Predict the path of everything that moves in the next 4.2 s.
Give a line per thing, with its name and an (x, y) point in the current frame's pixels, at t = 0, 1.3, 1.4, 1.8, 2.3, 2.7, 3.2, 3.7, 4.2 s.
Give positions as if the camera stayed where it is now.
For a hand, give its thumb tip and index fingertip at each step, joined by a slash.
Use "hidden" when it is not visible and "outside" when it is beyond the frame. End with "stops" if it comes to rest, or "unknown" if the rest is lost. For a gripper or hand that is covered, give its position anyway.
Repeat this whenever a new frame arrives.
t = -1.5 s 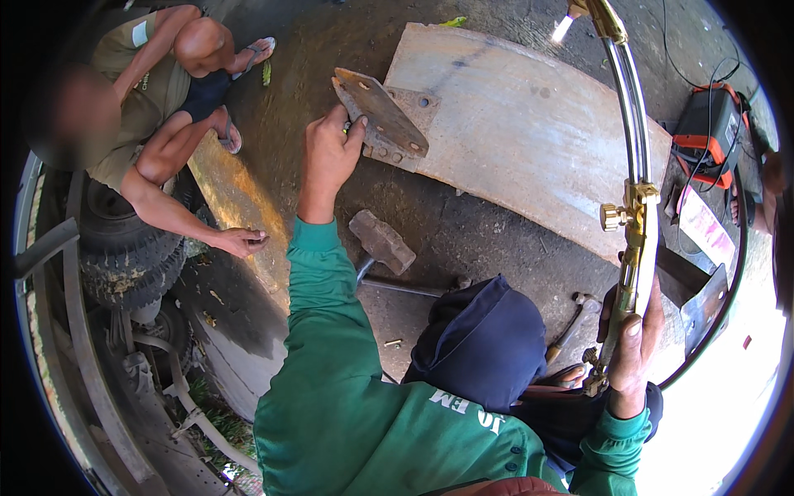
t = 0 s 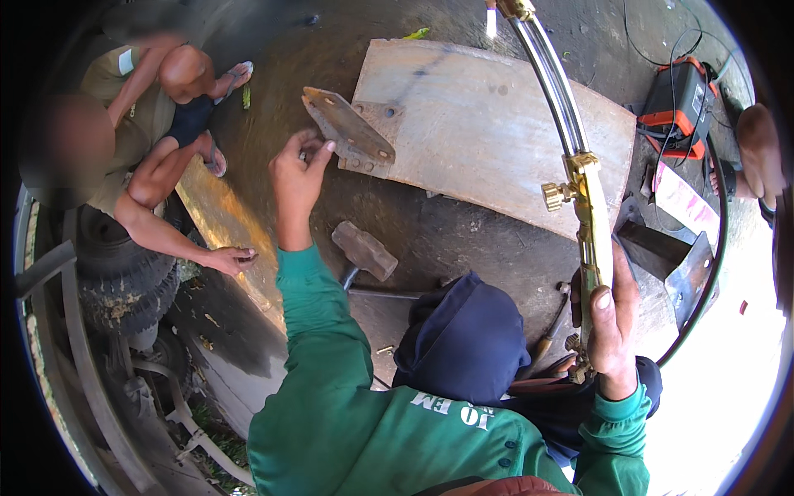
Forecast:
brass gas cutting torch: (587, 192) (637, 190) (637, 196) (654, 195) (657, 199) (643, 192) (601, 187) stops
small pink and yellow lighter: hidden hidden (558, 281) (562, 282) (563, 286) (551, 148) (550, 126) stops
left hand: (326, 143)/(320, 143) (593, 292)/(564, 267) (571, 319)/(563, 287) (560, 325)/(565, 292) (566, 328)/(570, 293) (598, 179)/(577, 144) (595, 136)/(575, 114) stops
right hand: (599, 290)/(589, 231) (680, 191)/(613, 177) (682, 191)/(614, 178) (700, 208)/(630, 184) (705, 216)/(632, 188) (683, 207)/(616, 190) (641, 208)/(582, 206) stops

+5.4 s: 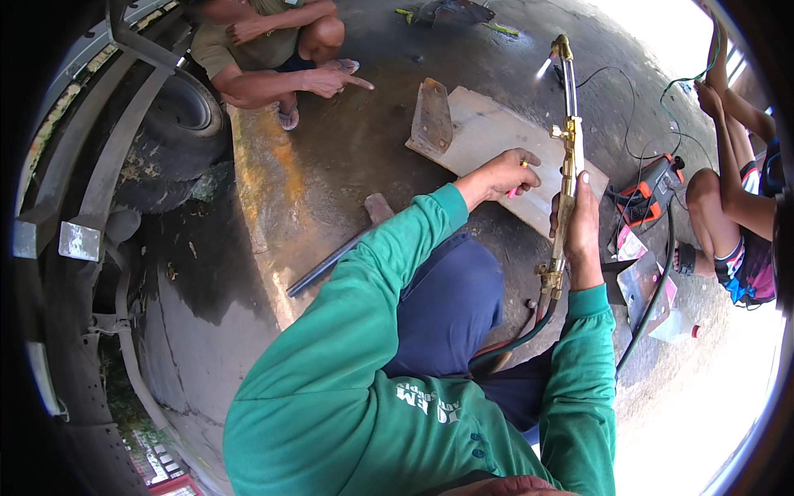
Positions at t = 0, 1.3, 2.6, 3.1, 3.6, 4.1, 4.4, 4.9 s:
brass gas cutting torch: (572, 159) (550, 144) (563, 144) (563, 148) (567, 147) (585, 168) (593, 168) (593, 168)
left hand: (538, 176)/(538, 162) (511, 177)/(502, 180) (511, 184)/(498, 185) (504, 194)/(496, 179) (514, 174)/(511, 176) (539, 269)/(538, 264) stops
right hand: (586, 175)/(559, 186) (550, 168)/(553, 160) (564, 166)/(565, 160) (564, 167)/(561, 162) (579, 164)/(556, 170) (606, 165)/(577, 178) (615, 168)/(580, 165) (616, 169)/(582, 165)

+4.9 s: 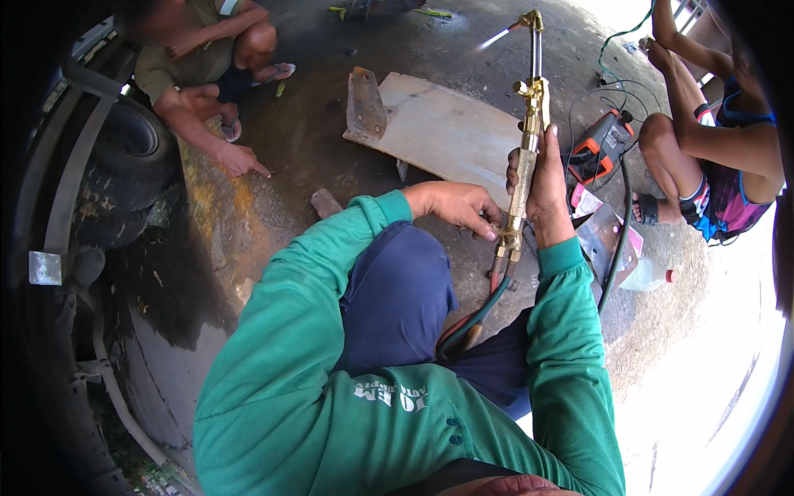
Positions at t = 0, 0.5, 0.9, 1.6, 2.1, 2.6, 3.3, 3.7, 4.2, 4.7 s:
brass gas cutting torch: (531, 130) (529, 129) (510, 131) (438, 159) (438, 158) (505, 127) (519, 128) stops
left hand: (491, 241)/(495, 233) (491, 242)/(496, 235) (481, 181)/(479, 166) (432, 152)/(439, 159) (432, 152)/(439, 160) (444, 169)/(443, 164) stops
right hand: (554, 127)/(518, 129) (554, 126)/(517, 130) (524, 134)/(502, 147) (448, 154)/(439, 171) (450, 154)/(438, 171) (522, 131)/(490, 136) (540, 131)/(507, 133) stops

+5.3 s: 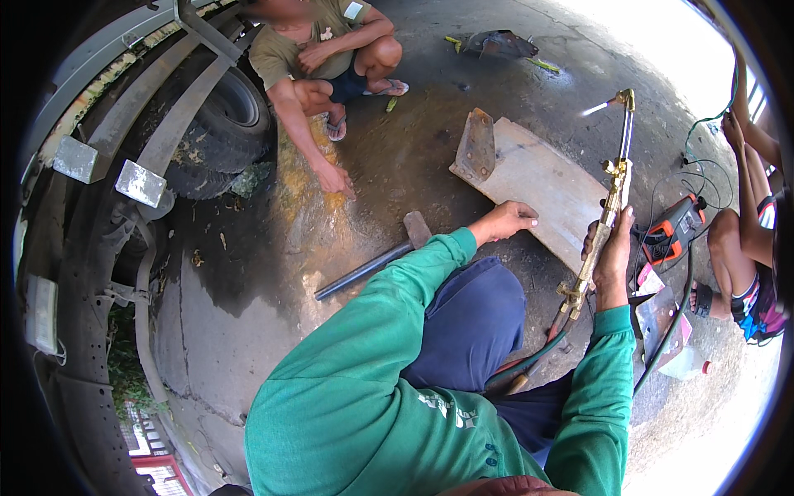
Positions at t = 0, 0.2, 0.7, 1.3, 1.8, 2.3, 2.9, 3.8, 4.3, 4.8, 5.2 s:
brass gas cutting torch: (612, 201) (612, 201) (618, 201) (626, 210) (629, 213) (628, 210) (625, 208) (622, 208) (617, 204) (587, 194) (541, 205)
left hand: (537, 223)/(536, 219) (536, 222)/(536, 219) (570, 192)/(570, 190) (566, 299)/(569, 290) (567, 296)/(573, 287) (565, 295)/(572, 287) (639, 167)/(613, 169) (639, 171)/(617, 177) (631, 186)/(609, 188) (560, 217)/(550, 212) (535, 210)/(538, 214)
right hand: (631, 208)/(601, 203) (631, 207)/(601, 203) (635, 208)/(602, 204) (650, 211)/(615, 205) (655, 213)/(618, 205) (653, 213)/(617, 204) (649, 211)/(613, 203) (649, 211)/(612, 203) (644, 209)/(608, 205) (597, 201)/(578, 206) (555, 203)/(540, 227)

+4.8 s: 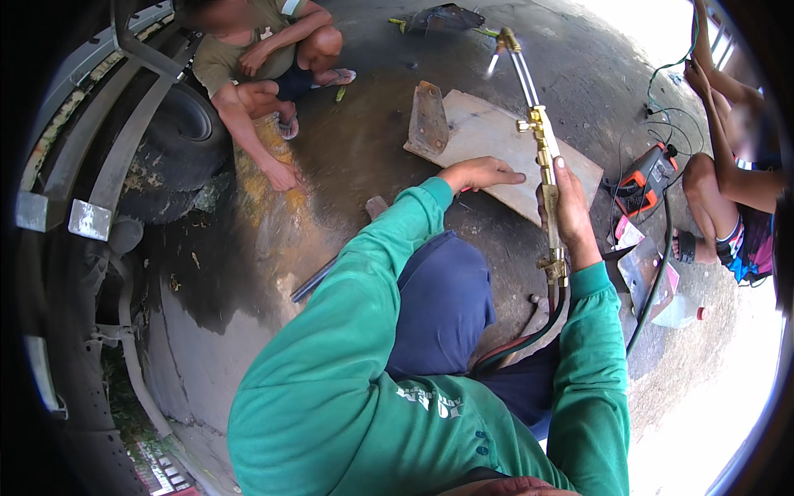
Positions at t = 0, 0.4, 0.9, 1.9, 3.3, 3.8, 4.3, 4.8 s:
brass gas cutting torch: (546, 151) (500, 170) (493, 176) (494, 179) stops
left hand: (523, 179)/(511, 176) (494, 176)/(499, 179) (489, 184)/(491, 184) stops
right hand: (558, 156)/(539, 165) (514, 165)/(502, 192) (505, 172)/(493, 188) (507, 176)/(494, 196) (509, 180)/(496, 209) (507, 181)/(491, 198) (505, 180)/(492, 200) (508, 180)/(495, 207)

